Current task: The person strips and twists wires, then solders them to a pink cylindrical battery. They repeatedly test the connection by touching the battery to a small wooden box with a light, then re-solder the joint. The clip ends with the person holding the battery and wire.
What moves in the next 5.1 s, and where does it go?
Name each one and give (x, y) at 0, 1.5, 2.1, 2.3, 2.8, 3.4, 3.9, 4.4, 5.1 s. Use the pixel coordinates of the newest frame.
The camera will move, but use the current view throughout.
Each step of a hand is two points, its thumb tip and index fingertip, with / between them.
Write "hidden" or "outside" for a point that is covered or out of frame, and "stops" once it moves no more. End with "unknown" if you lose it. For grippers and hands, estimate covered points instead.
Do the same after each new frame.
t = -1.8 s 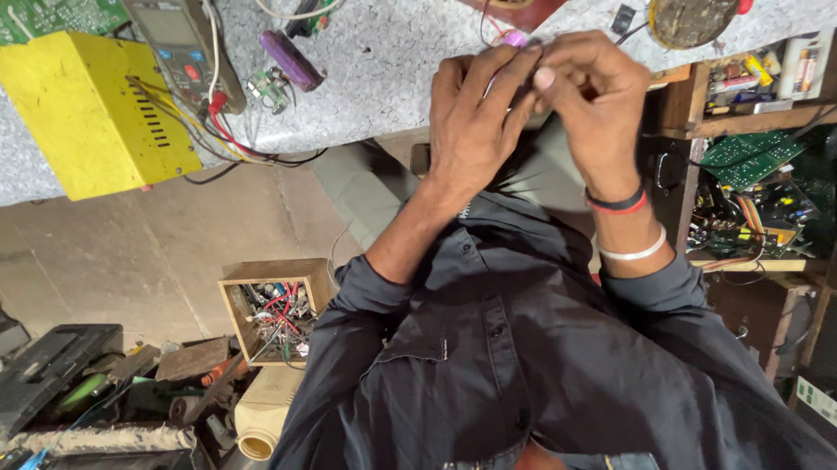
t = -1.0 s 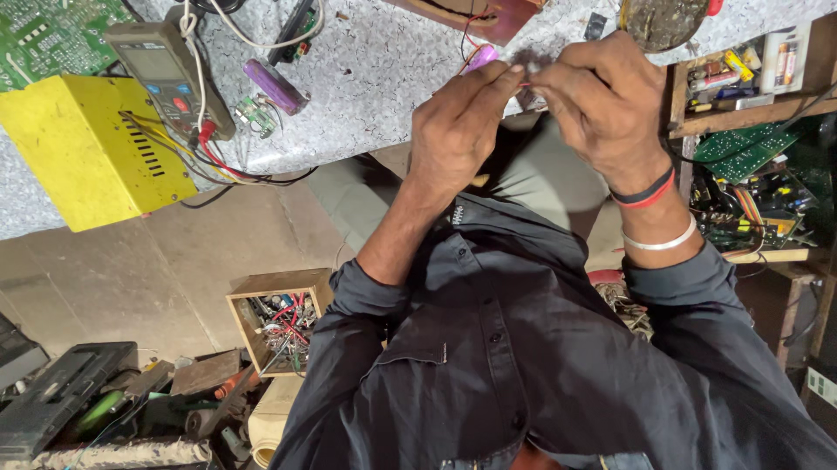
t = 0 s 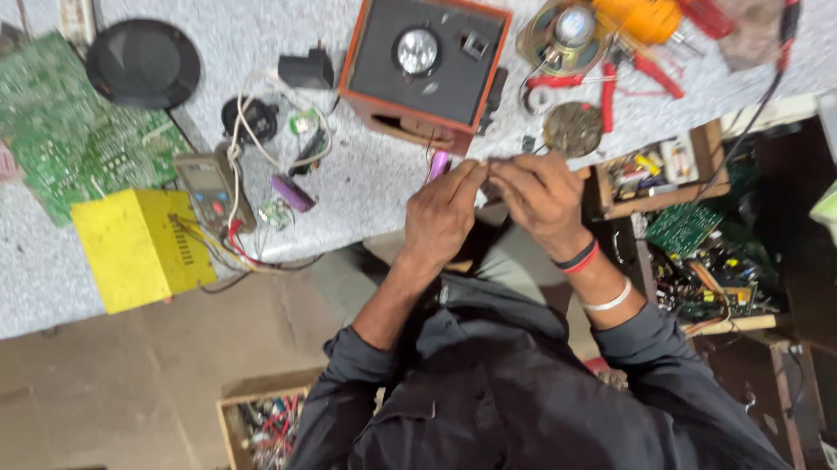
left hand: (469, 185)/(482, 164) (475, 166)/(471, 168) (482, 174)/(474, 165) (477, 176)/(471, 167) (480, 175)/(472, 169) (477, 178)/(473, 168) (472, 176)/(473, 163) (481, 174)/(477, 164) (483, 180)/(482, 165)
right hand: (493, 175)/(499, 166) (496, 174)/(506, 158) (512, 160)/(513, 160) (493, 171)/(511, 156) (483, 176)/(498, 160) (483, 175)/(499, 179) (484, 170)/(498, 174) (493, 173)/(497, 159) (494, 185)/(500, 161)

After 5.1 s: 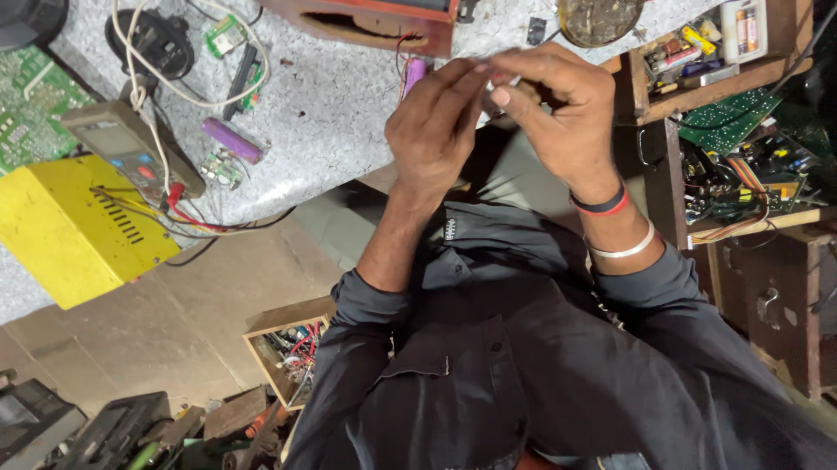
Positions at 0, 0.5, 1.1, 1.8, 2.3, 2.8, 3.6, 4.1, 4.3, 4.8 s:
pink cylindrical battery: (413, 76) (419, 94) (371, 122) (454, 117) (491, 136) (452, 137) (492, 120) (493, 118) (478, 121) (470, 129)
thin red wire: (489, 76) (468, 67) (474, 71) (502, 81) (534, 92) (505, 95) (522, 88) (523, 87) (521, 84) (523, 79)
round flux tin: (600, 14) (600, 14) (600, 14) (600, 14) (600, 14) (587, 45) (526, 113) (520, 115) (533, 82) (554, 20)
left hand: (480, 86)/(477, 67) (421, 112)/(399, 90) (399, 132)/(390, 96) (473, 128)/(478, 100) (512, 106)/(514, 80) (481, 116)/(476, 96) (507, 108)/(507, 82) (508, 104)/(507, 78) (497, 100)/(499, 84) (511, 98)/(505, 77)
right hand: (495, 93)/(502, 58) (520, 44)/(544, 17) (536, 38)/(562, 38) (569, 62)/(604, 32) (585, 60)/(636, 10) (573, 97)/outside (520, 149)/(616, 12) (517, 159)/(607, 34) (522, 131)/(615, 2) (524, 98)/(519, 83)

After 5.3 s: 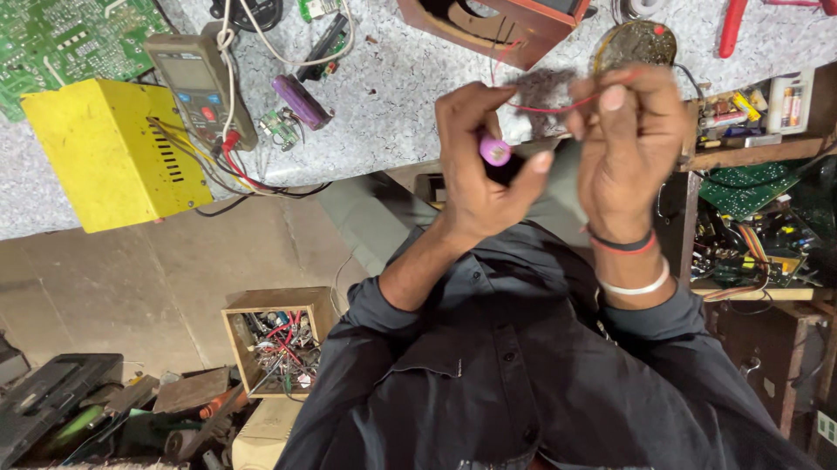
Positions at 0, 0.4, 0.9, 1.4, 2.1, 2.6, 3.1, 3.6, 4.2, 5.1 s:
pink cylindrical battery: (494, 150) (491, 140) (495, 119) (434, 107) (499, 124) (497, 164) (469, 112) (466, 94) (443, 94) (443, 94)
thin red wire: (543, 110) (548, 127) (539, 125) (526, 127) (559, 137) (562, 138) (534, 141) (510, 144) (568, 106) (484, 77)
round flux tin: (636, 52) (636, 52) (636, 52) (636, 52) (636, 52) (636, 52) (636, 52) (636, 52) (636, 52) (617, 94)
left hand: (541, 147)/(510, 93) (467, 154)/(511, 113) (485, 124)/(480, 69) (433, 121)/(433, 65) (500, 134)/(500, 106) (502, 170)/(518, 140) (476, 122)/(467, 85) (458, 123)/(468, 73) (595, 109)/(596, 94) (602, 87)/(620, 64)
right hand: (616, 95)/(614, 90) (560, 142)/(583, 135) (564, 145)/(582, 133) (614, 111)/(617, 110) (592, 130)/(605, 123) (604, 118)/(619, 112) (624, 106)/(646, 99) (610, 114)/(645, 113) (604, 126)/(674, 82) (584, 142)/(714, 30)

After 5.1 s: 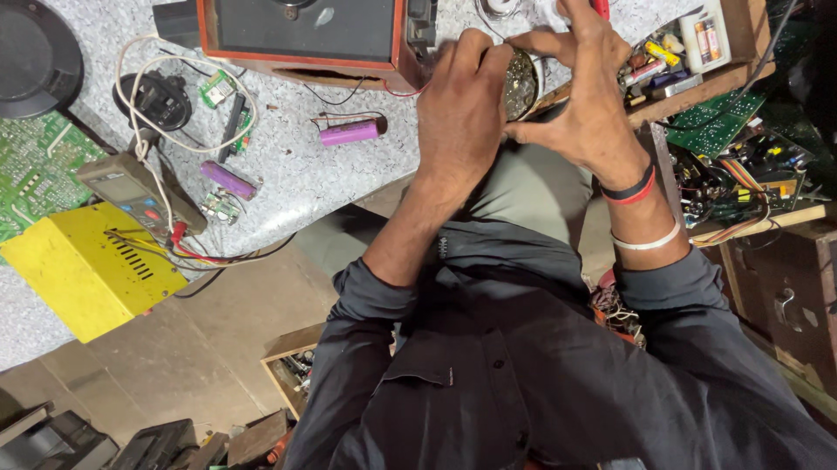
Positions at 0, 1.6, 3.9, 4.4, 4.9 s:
thin red wire: (405, 94) (417, 154) (410, 139) stops
red-handled soldering iron: hidden hidden outside (787, 138) (748, 113)
left hand: (498, 80)/(504, 55) (432, 145)/(423, 113) unknown
right hand: (507, 132)/(573, 1) (830, 36)/outside outside outside/(805, 145) (797, 125)/(759, 124)

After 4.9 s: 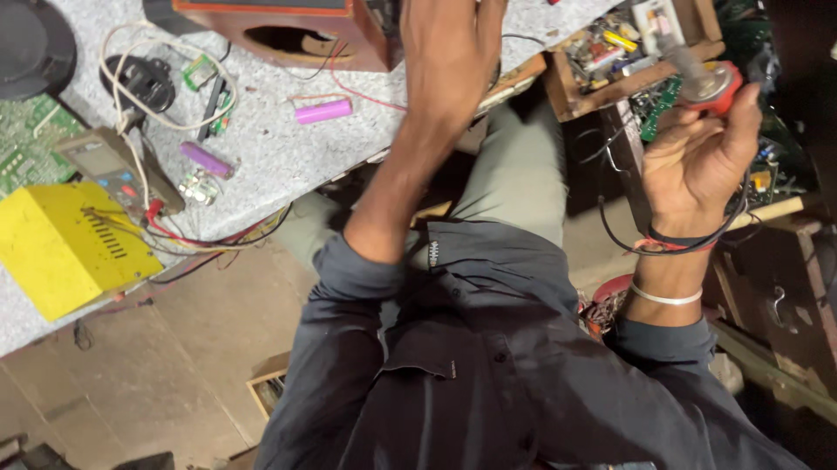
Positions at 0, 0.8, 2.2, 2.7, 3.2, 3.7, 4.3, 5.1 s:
pink cylindrical battery: (323, 111) (323, 111) (323, 111) (323, 111) (323, 111) (323, 111) (324, 107) (346, 128)
round flux tin: (468, 60) (468, 60) (468, 60) (468, 60) (468, 60) (468, 60) (468, 60) (484, 54)
red-handled soldering iron: (710, 87) (590, 73) (574, 106) (566, 108) (617, 70) (665, 34) (693, 51) outside
solder wire spool: hidden (336, 170) (366, 166) (366, 164) hidden hidden (235, 128) (235, 128)
right hand: (758, 96)/(722, 97) (637, 63)/(606, 80) (625, 81)/(607, 122) (616, 86)/(599, 123) (659, 61)/(630, 81) (709, 42)/(663, 40) (735, 85)/(688, 68) (477, 103)/(538, 48)

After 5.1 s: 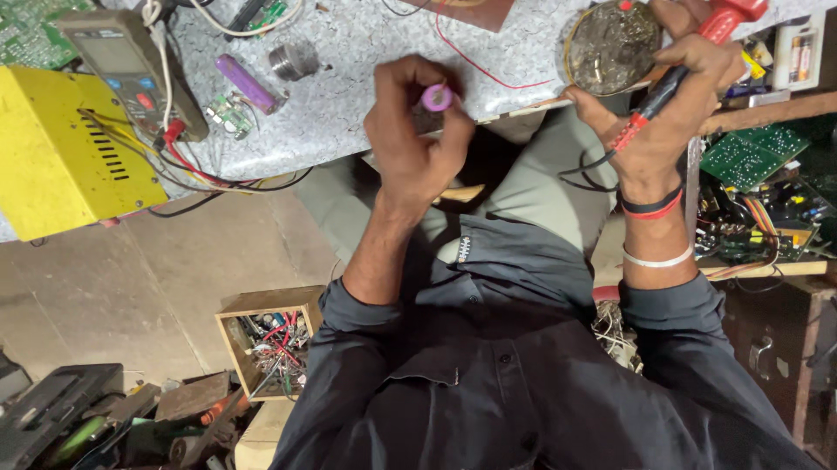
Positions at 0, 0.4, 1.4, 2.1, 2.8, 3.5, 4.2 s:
pink cylindrical battery: (437, 98) hidden hidden (498, 94) (526, 106) (511, 64) (552, 90)
thin red wire: (487, 73) (465, 56) (464, 51) (573, 63) (567, 82) (583, 54) (566, 64)
round flux tin: (611, 48) (644, 64) (590, 91) (598, 62) (601, 31) stops
red-handled soldering iron: (735, 10) (774, 32) (710, 57) (721, 22) (696, 24) (774, 28) (684, 37)
left hand: (458, 90)/(441, 69) (519, 119)/(519, 95) (564, 80)/(568, 59) (560, 77)/(557, 55) (564, 72)/(488, 19) (529, 67)/(512, 13) (558, 80)/(562, 1)
right hand: (571, 99)/(662, 56) (589, 114)/(694, 79) (549, 141)/(635, 104) (552, 111)/(641, 72) (571, 83)/(639, 92) (639, 68)/(707, 87) (570, 75)/(629, 90)

